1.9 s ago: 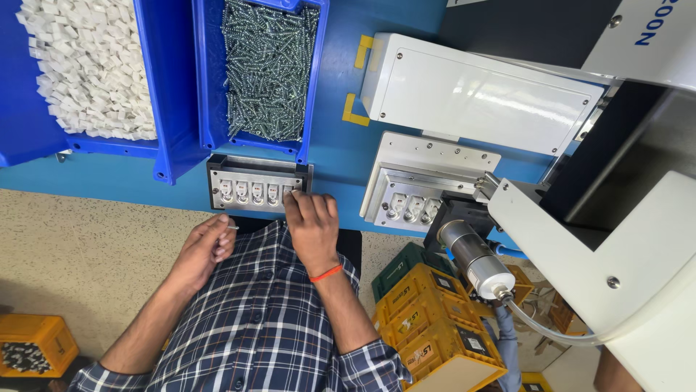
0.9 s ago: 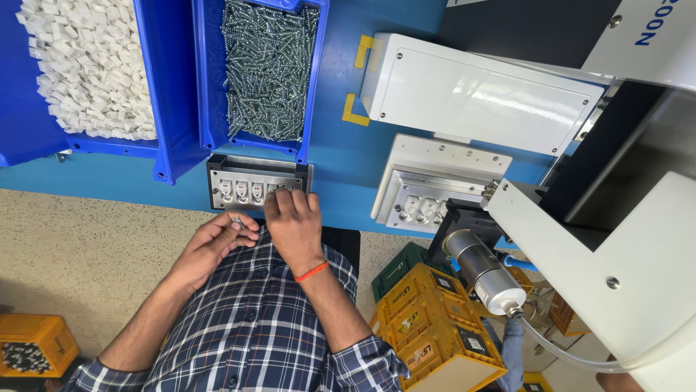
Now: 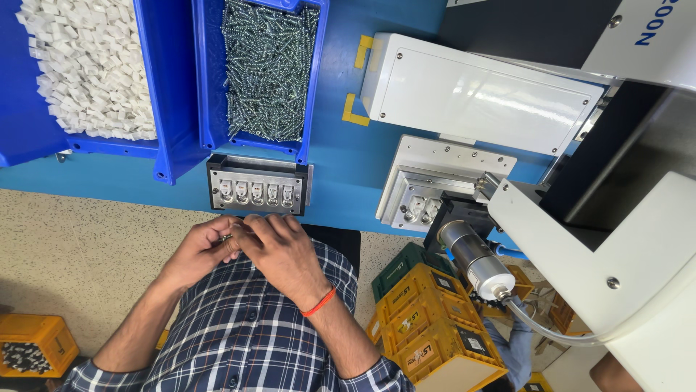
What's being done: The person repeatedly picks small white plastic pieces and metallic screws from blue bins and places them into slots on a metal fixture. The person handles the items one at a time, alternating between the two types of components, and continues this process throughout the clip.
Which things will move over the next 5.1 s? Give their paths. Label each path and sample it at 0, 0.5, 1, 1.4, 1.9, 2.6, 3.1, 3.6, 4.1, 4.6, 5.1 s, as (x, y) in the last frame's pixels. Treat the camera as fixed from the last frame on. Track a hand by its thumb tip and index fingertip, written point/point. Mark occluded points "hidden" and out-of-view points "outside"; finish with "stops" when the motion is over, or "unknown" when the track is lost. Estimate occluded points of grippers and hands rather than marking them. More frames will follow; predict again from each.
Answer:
handful of metal screws: (226, 237) (232, 231) (212, 217) (209, 227) (224, 233) (211, 222) (211, 216) (195, 223) (191, 206) hidden hidden
left hand: (242, 241)/(246, 238) (228, 224)/(236, 220) (213, 221)/(220, 215) (219, 231)/(224, 223) (226, 233)/(232, 227) (226, 221)/(225, 213) (215, 216)/(225, 215) (185, 206)/(201, 203) (164, 244)/(180, 186) (153, 85)/(136, 67) (38, 56)/(66, 69)
right hand: (248, 245)/(240, 229) (239, 242)/(246, 235) (262, 203)/(260, 194) (232, 233)/(223, 221) (236, 244)/(239, 240) (243, 204)/(243, 197) (236, 211)/(226, 195) (226, 210)/(223, 200) (229, 209)/(223, 199) (267, 248)/(272, 236) (267, 248)/(270, 236)

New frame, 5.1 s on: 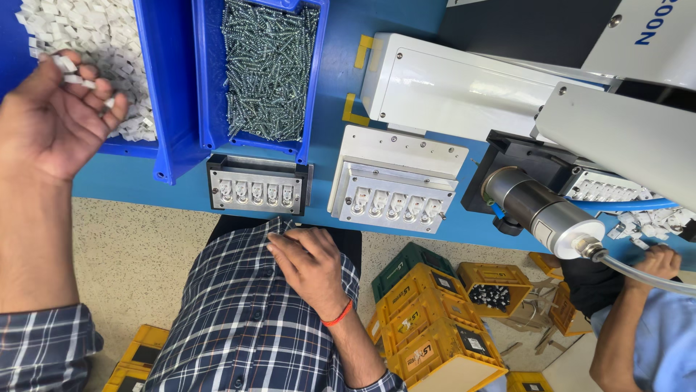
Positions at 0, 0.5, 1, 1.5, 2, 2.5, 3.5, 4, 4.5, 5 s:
handful of small white plastic pieces: (76, 76) (174, 236) (135, 210) (32, 89) (162, 222) (221, 221) (214, 214) (215, 219) (224, 220) (205, 221)
left hand: (43, 58)/(71, 71) (174, 236)/(195, 238) (120, 200)/(137, 212) (11, 74)/(14, 84) (158, 218)/(168, 208) (223, 223)/(231, 214) (214, 210)/(228, 210) (209, 213)/(222, 212) (226, 217)/(238, 218) (208, 217)/(221, 210)
right hand: (269, 250)/(272, 237) (185, 272)/(193, 236) (204, 243)/(201, 233) (299, 208)/(299, 198) (286, 202)/(289, 192) (286, 195)/(288, 185) (273, 201)/(273, 191) (275, 194)/(272, 190) (236, 228)/(229, 215) (257, 195)/(256, 188)

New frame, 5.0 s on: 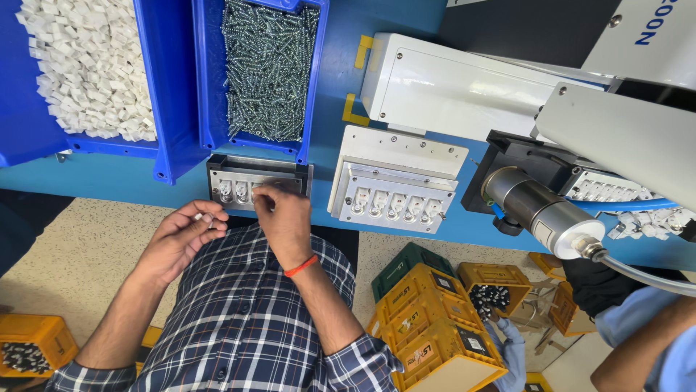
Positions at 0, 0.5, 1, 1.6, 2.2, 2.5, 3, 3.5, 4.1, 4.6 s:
handful of small white plastic pieces: (204, 220) (202, 218) (205, 221) (183, 220) (193, 216) (202, 217) hidden hidden hidden hidden
left hand: (207, 216)/(220, 209) (199, 215)/(217, 203) (203, 216)/(223, 199) (178, 209)/(193, 206) (190, 219)/(195, 208) (192, 217)/(201, 211) (92, 175)/(48, 134) (161, 206)/(162, 198) (221, 204)/(216, 181) (225, 198)/(224, 179)
right hand: (256, 195)/(255, 187) (248, 193)/(247, 187) (218, 225)/(218, 214) (241, 196)/(238, 189) (224, 203)/(221, 189) (207, 217)/(205, 209) (228, 196)/(225, 190) (221, 189)/(220, 191) (224, 191)/(225, 188) (230, 201)/(238, 184)

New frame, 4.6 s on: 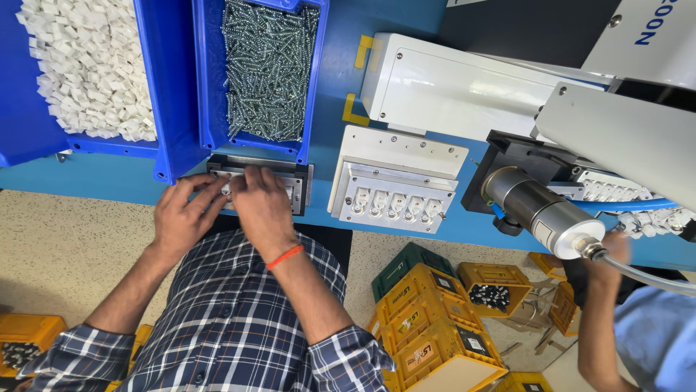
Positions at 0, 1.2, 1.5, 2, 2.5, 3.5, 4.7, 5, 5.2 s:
metal five-slot fixture plate: (289, 192) (289, 192) (289, 192) (289, 192) (259, 235) hidden hidden hidden hidden
metal five-slot fixture plate: (397, 204) (397, 204) (397, 204) (397, 204) (397, 204) (356, 244) (262, 193) stops
metal five-slot fixture plate: hidden (610, 188) (610, 188) (610, 188) (610, 188) (622, 191) (392, 207) (401, 209) (400, 207)
handful of assembled white plastic parts: hidden (213, 203) (200, 211) (19, 187) hidden hidden hidden hidden hidden
left hand: (225, 197)/(224, 177) (213, 205)/(220, 195) (173, 189)/(197, 195) (9, 180)/(22, 173) unknown
right hand: (230, 200)/(238, 183) (284, 208)/(282, 196) (269, 212)/(267, 200) (168, 221)/(151, 198) (288, 236)/(280, 213) (531, 204)/(536, 193) (383, 245)/(400, 183) (432, 251)/(466, 190) (428, 242)/(446, 195)

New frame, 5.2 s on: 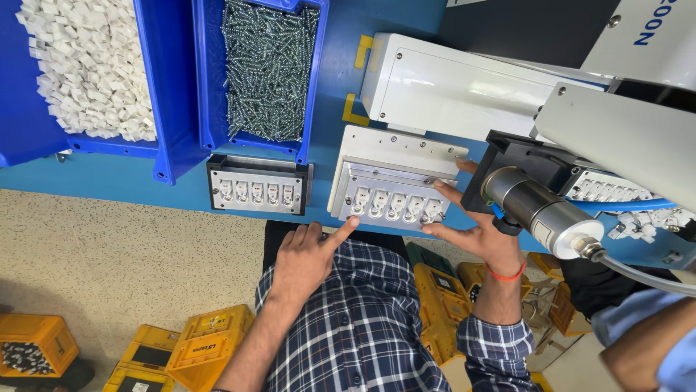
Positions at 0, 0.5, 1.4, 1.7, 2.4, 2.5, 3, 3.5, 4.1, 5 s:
handful of metal screws: hidden hidden (257, 102) (251, 117) (269, 248) (267, 248) (221, 226) (228, 230) (230, 227) (200, 226)
left hand: (323, 246)/(354, 217) (326, 253)/(322, 225) (264, 104)/(264, 97) (242, 105)/(248, 102) (272, 251)/(275, 243) (266, 252)/(270, 244) (222, 228)/(236, 216) (230, 235)/(242, 223) (232, 236)/(245, 219) (206, 231)/(212, 216)
right hand: (425, 238)/(442, 191) (497, 176)/(530, 151) (466, 254)/(486, 245) (404, 259)/(414, 251) (278, 258)/(279, 245) (275, 258)/(276, 247) (281, 213)/(284, 206) (261, 242)/(265, 238) (250, 230)/(252, 221) (242, 194)/(251, 190)

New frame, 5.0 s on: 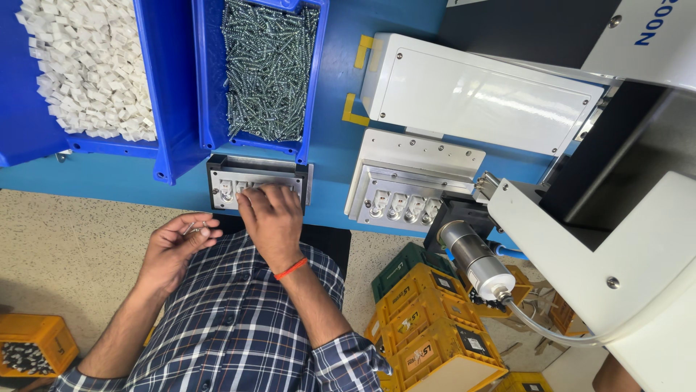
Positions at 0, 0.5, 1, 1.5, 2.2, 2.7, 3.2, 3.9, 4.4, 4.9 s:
handful of metal screws: (197, 228) (200, 225) (203, 226) (209, 232) (214, 222) (230, 226) (230, 225) (211, 232) stops
left hand: (204, 233)/(209, 217) (207, 230)/(213, 213) (207, 231)/(212, 218) (224, 238)/(229, 216) (216, 226)/(228, 206) (235, 234)/(238, 202) (236, 234)/(238, 201) (210, 227)/(223, 217) (211, 231)/(224, 215) (217, 235)/(225, 207)
right hand: (238, 196)/(248, 192) (256, 206)/(262, 201) (258, 202)/(257, 195) (230, 237)/(226, 228) (243, 206)/(243, 198) (243, 204)/(247, 202) (241, 197)/(248, 194) (269, 207)/(275, 205) (274, 210)/(275, 207) (264, 213)/(264, 206)

